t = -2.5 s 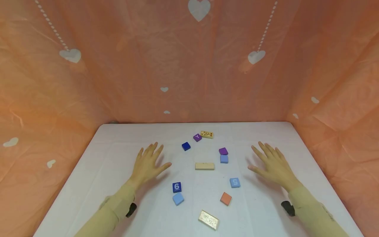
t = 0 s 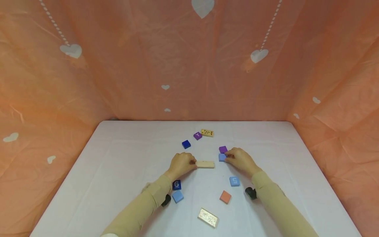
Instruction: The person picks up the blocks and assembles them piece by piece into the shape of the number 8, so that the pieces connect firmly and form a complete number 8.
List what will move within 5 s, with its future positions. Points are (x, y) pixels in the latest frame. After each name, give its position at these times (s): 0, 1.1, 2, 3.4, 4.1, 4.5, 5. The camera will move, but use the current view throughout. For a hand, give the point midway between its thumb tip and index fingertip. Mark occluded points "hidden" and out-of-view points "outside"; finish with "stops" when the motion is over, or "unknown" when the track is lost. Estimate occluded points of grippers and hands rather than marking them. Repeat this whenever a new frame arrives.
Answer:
light blue number 5 tile: (235, 181) (235, 181) (235, 181) (235, 181) (229, 176) (222, 174) (219, 172)
right hand: (223, 158) (217, 159) (219, 159) (236, 182) (230, 176) (224, 173) (219, 172)

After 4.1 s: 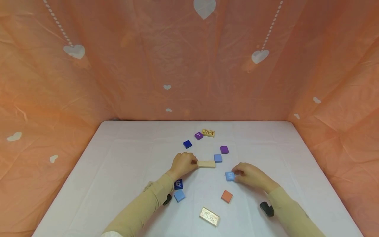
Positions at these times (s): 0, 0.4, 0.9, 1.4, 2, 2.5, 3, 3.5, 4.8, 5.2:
light blue number 5 tile: (230, 176) (224, 173) (220, 171) stops
dark blue number 6 tile: (178, 184) (178, 184) (178, 184) (178, 184) (178, 184) (178, 184) (178, 184) (178, 184) (181, 178) (186, 173)
left hand: (196, 164) (196, 164) (196, 164) (196, 163) (196, 164) (195, 164) (189, 169) (178, 181) (176, 179) (181, 174)
right hand: (231, 176) (225, 173) (221, 172) stops

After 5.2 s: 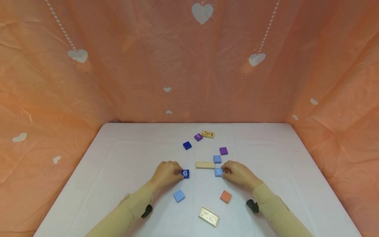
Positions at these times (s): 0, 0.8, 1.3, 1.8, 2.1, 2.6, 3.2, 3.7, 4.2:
dark blue number 6 tile: (185, 174) (191, 171) stops
left hand: (181, 174) (187, 172) (188, 171) (188, 171) (188, 171) (186, 172) (180, 186) (177, 198) (175, 199)

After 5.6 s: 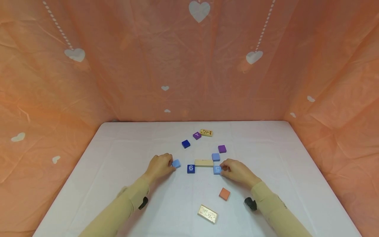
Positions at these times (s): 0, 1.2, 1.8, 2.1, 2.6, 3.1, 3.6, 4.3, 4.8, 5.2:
plain light blue square tile: (176, 163) (189, 156) stops
left hand: (171, 167) (184, 159) (186, 159) (187, 159) (187, 159) (187, 158) (184, 156) (181, 145) (181, 144) (184, 147)

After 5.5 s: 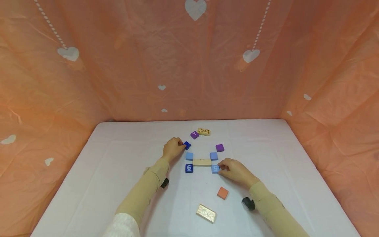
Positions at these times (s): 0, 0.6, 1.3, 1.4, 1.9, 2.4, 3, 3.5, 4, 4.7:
plain dark blue square tile: (187, 145) (190, 147) (192, 148) stops
left hand: (182, 146) (185, 148) (187, 149) (187, 149) (188, 150) (188, 149) (189, 149) (189, 149) (186, 150) (183, 156)

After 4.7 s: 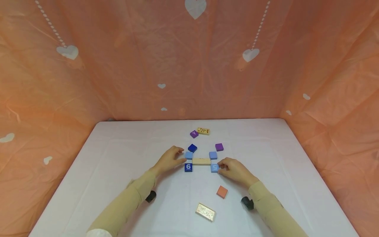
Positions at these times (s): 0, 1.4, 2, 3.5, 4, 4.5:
plain purple square tile: (219, 147) (219, 147) (219, 147) (219, 147) (215, 147) (211, 148)
left hand: (183, 155) (183, 168) stops
right hand: (215, 169) (216, 168) (221, 157) (220, 146) (215, 147) (211, 147)

